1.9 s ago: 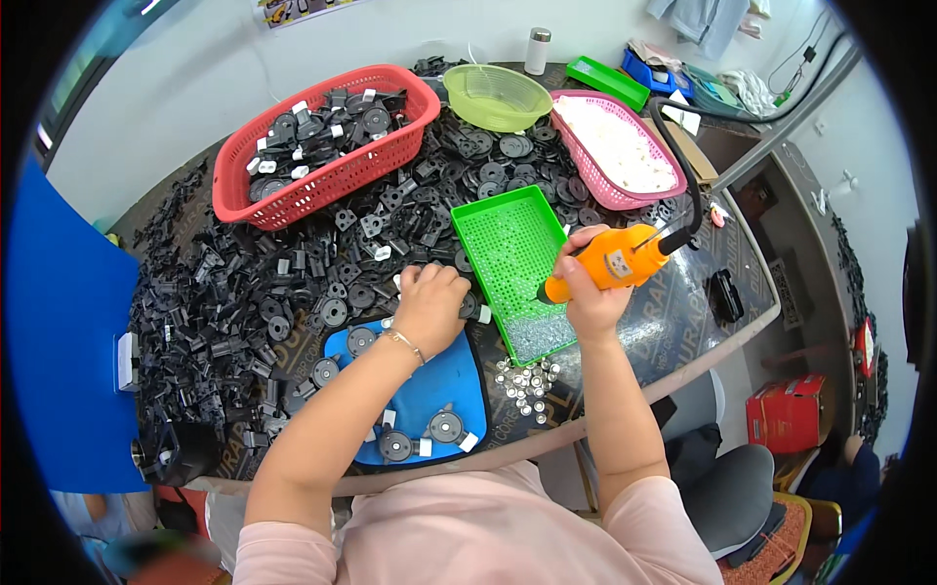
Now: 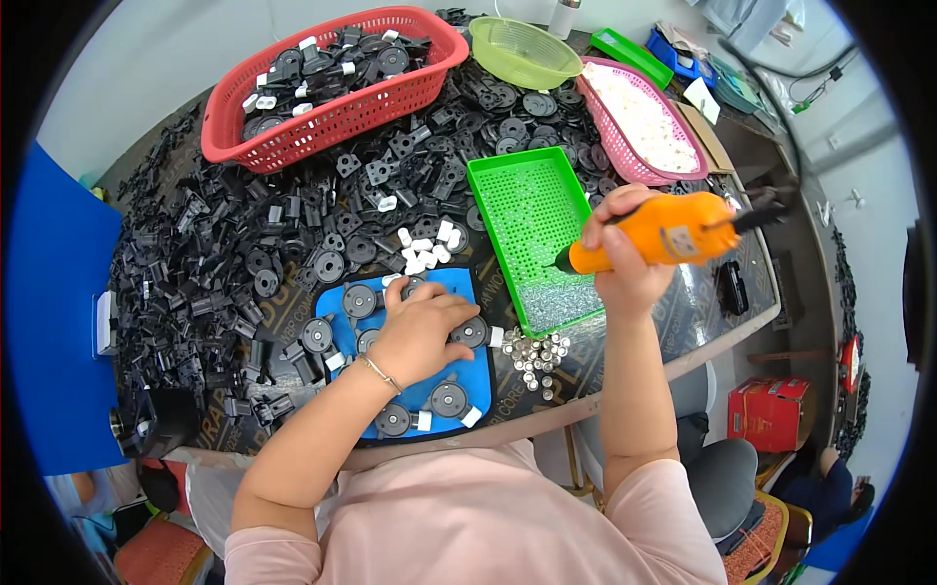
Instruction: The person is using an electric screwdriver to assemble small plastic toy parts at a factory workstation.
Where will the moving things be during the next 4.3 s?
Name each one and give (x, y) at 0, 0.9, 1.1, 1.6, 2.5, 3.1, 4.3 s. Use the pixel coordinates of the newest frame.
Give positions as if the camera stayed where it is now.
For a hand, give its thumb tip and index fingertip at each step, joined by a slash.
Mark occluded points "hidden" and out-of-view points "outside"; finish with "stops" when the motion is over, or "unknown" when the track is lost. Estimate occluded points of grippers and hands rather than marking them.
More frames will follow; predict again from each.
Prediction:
orange electric screwdriver: (659, 234) (630, 227) (630, 225) (568, 313) (653, 241) (637, 230) (587, 357)
black disc assembly with white tab: (448, 399) (448, 399) (448, 399) (448, 399) (448, 399) (449, 382) (460, 374)
right hand: (598, 239)/(611, 212) (582, 223)/(596, 204) (585, 221)/(599, 203) (476, 338)/(491, 307) (594, 245)/(613, 219) (589, 226)/(601, 208) (510, 386)/(522, 349)

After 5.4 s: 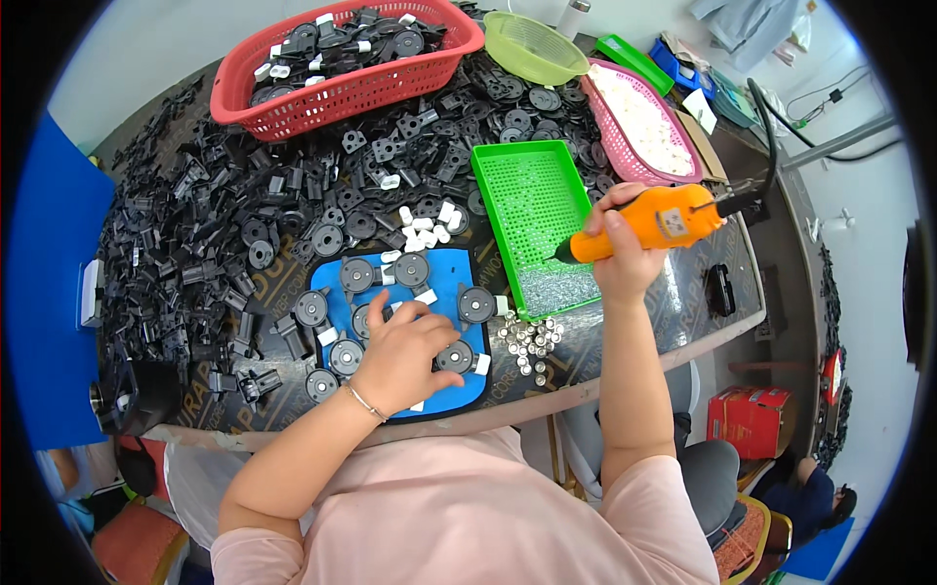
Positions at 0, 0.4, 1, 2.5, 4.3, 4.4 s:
orange electric screwdriver: (647, 224) (638, 222) (628, 299) (640, 216) (516, 251) (572, 235)
black disc assembly with white tab: (411, 271) (411, 271) (411, 271) (427, 285) (450, 309) (449, 308)
left hand: (457, 383)/(454, 343) (458, 383)/(453, 342) (456, 382)/(455, 341) (429, 308)/(424, 269) (452, 330)/(448, 298) (452, 332)/(448, 298)
right hand: (607, 217)/(621, 198) (596, 216)/(609, 199) (573, 315)/(580, 279) (600, 206)/(615, 190) (440, 281)/(453, 253) (488, 264)/(501, 229)

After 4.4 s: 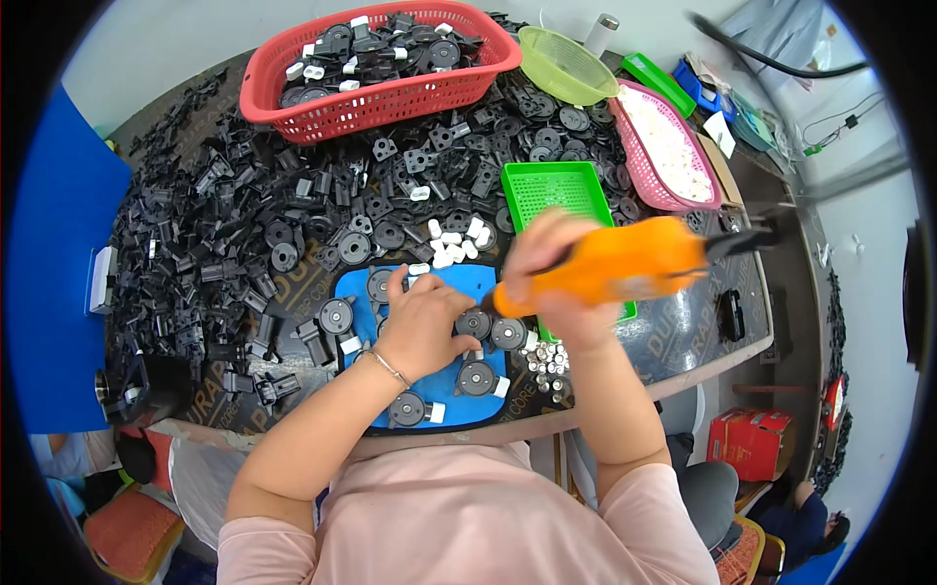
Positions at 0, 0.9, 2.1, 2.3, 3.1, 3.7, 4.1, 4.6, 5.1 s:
orange electric screwdriver: (608, 268) (638, 218) (655, 216) (647, 280) (555, 310) (653, 225) (639, 225) (634, 225) (602, 280)
black disc assembly with white tab: (471, 323) (474, 322) (473, 323) (470, 323) (464, 326) (488, 337) stops
black disc assembly with white tab: (382, 285) (382, 285) (382, 285) (382, 285) (382, 285) (387, 288) (437, 312) (438, 313) (454, 312)
left hand: (473, 346)/(470, 312) (470, 349)/(467, 310) (471, 349)/(469, 310) (471, 347)/(468, 309) (469, 344)/(469, 309) (398, 308)/(386, 272) (440, 333)/(438, 299) (436, 339)/(440, 293) (450, 340)/(459, 298)
right hand: (526, 291)/(540, 257) (594, 207)/(608, 197) (615, 205)/(625, 191) (584, 287)/(593, 255) (487, 348)/(490, 318) (615, 209)/(633, 195) (597, 213)/(611, 200) (591, 215)/(605, 203) (525, 286)/(541, 259)

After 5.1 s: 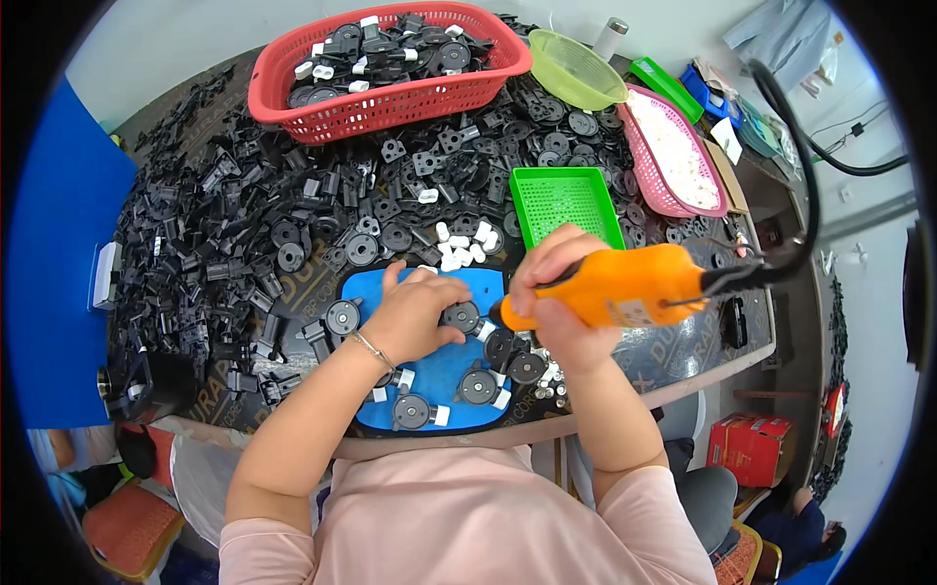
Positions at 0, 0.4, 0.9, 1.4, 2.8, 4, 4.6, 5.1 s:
orange electric screwdriver: (609, 290) (547, 281) (603, 267) (650, 242) (536, 264) (645, 243) (536, 313) (515, 304)
black disc assembly with white tab: (460, 316) (457, 317) (458, 319) (459, 318) (459, 317) (482, 310) stops
black disc assembly with white tab: hidden hidden hidden hidden hidden (407, 343) (426, 333) (426, 333)
left hand: (455, 343)/(464, 302) (453, 341)/(464, 305) (456, 342)/(466, 304) (453, 345)/(461, 304) (457, 342)/(465, 302) (430, 376)/(433, 327) (427, 357)/(423, 319) (427, 357)/(424, 321)
right hand: (532, 294)/(549, 267) (462, 302)/(475, 278) (514, 294)/(528, 251) (605, 237)/(617, 222) (457, 289)/(470, 264) (603, 235)/(615, 223) (449, 336)/(465, 303) (433, 329)/(445, 303)

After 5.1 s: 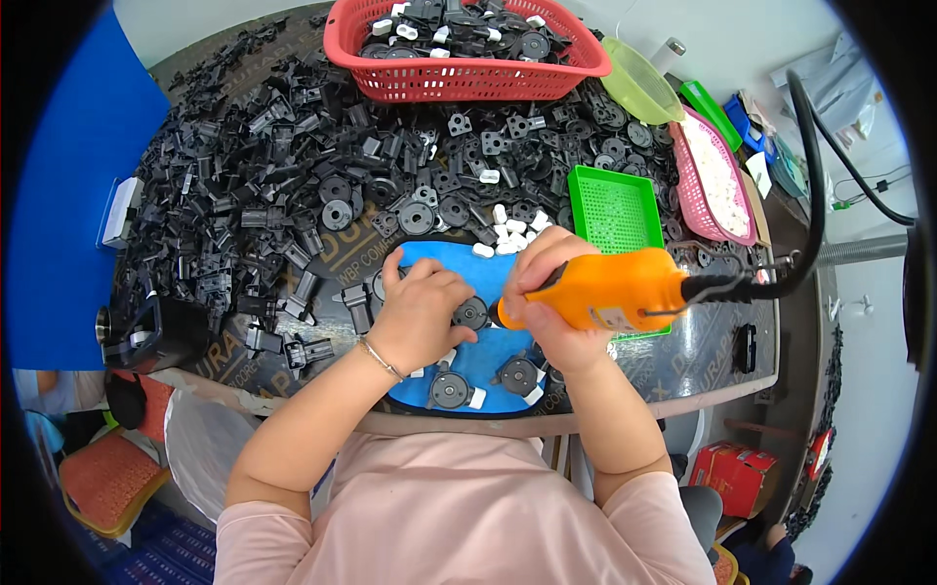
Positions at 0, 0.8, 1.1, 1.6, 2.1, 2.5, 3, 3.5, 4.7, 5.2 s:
orange electric screwdriver: (597, 292) (713, 269) (704, 270) (710, 271) (611, 302) (589, 309) (742, 282) (716, 262) (728, 299) (615, 363)
black disc assembly with white tab: (470, 313) (484, 312) (487, 311) (487, 311) (487, 310) (483, 316) (488, 312) (499, 307) stops
black disc assembly with white tab: (449, 389) (449, 389) (449, 389) (449, 389) (449, 389) (449, 389) (449, 389) (449, 389) (478, 357) (479, 359)
left hand: (466, 337)/(469, 300) (476, 338)/(477, 300) (480, 337)/(481, 299) (480, 337)/(481, 298) (482, 336)/(485, 297) (482, 332)/(484, 298) (485, 337)/(485, 299) (493, 354)/(487, 300) (472, 382)/(481, 340) (472, 381)/(484, 340)
right hand: (513, 307)/(527, 282) (679, 256)/(689, 243) (669, 258)/(678, 243) (675, 258)/(689, 248) (529, 313)/(545, 286) (500, 326)/(515, 297) (715, 263)/(726, 245) (685, 241)/(699, 231) (704, 287)/(710, 263) (523, 388)/(532, 350)

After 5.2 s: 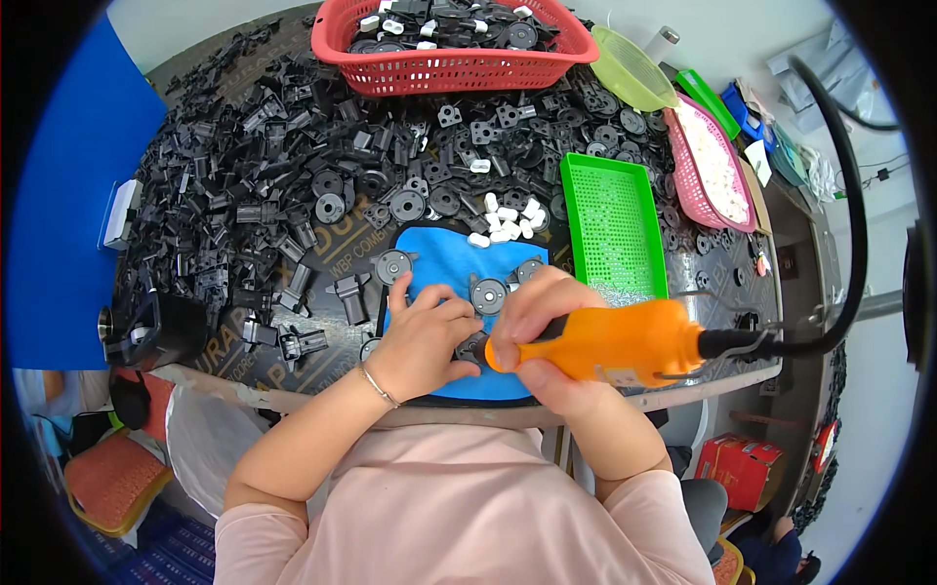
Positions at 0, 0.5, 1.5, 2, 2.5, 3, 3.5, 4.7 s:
orange electric screwdriver: (603, 345) (588, 372) (697, 242) (727, 279) (620, 345) (639, 343) (663, 363) (614, 343)
left hand: (467, 371)/(478, 329) (471, 363)/(478, 330) (469, 377)/(475, 333) (469, 374)/(475, 331) (469, 373)/(479, 331) (473, 376)/(481, 330) (477, 360)/(474, 353) (475, 374)/(477, 330)
right hand: (508, 371)/(516, 332) (493, 394)/(497, 361) (659, 224)/(668, 213) (708, 269)/(710, 241) (535, 367)/(546, 332) (567, 370)/(573, 329) (607, 393)/(614, 345) (532, 366)/(542, 331)

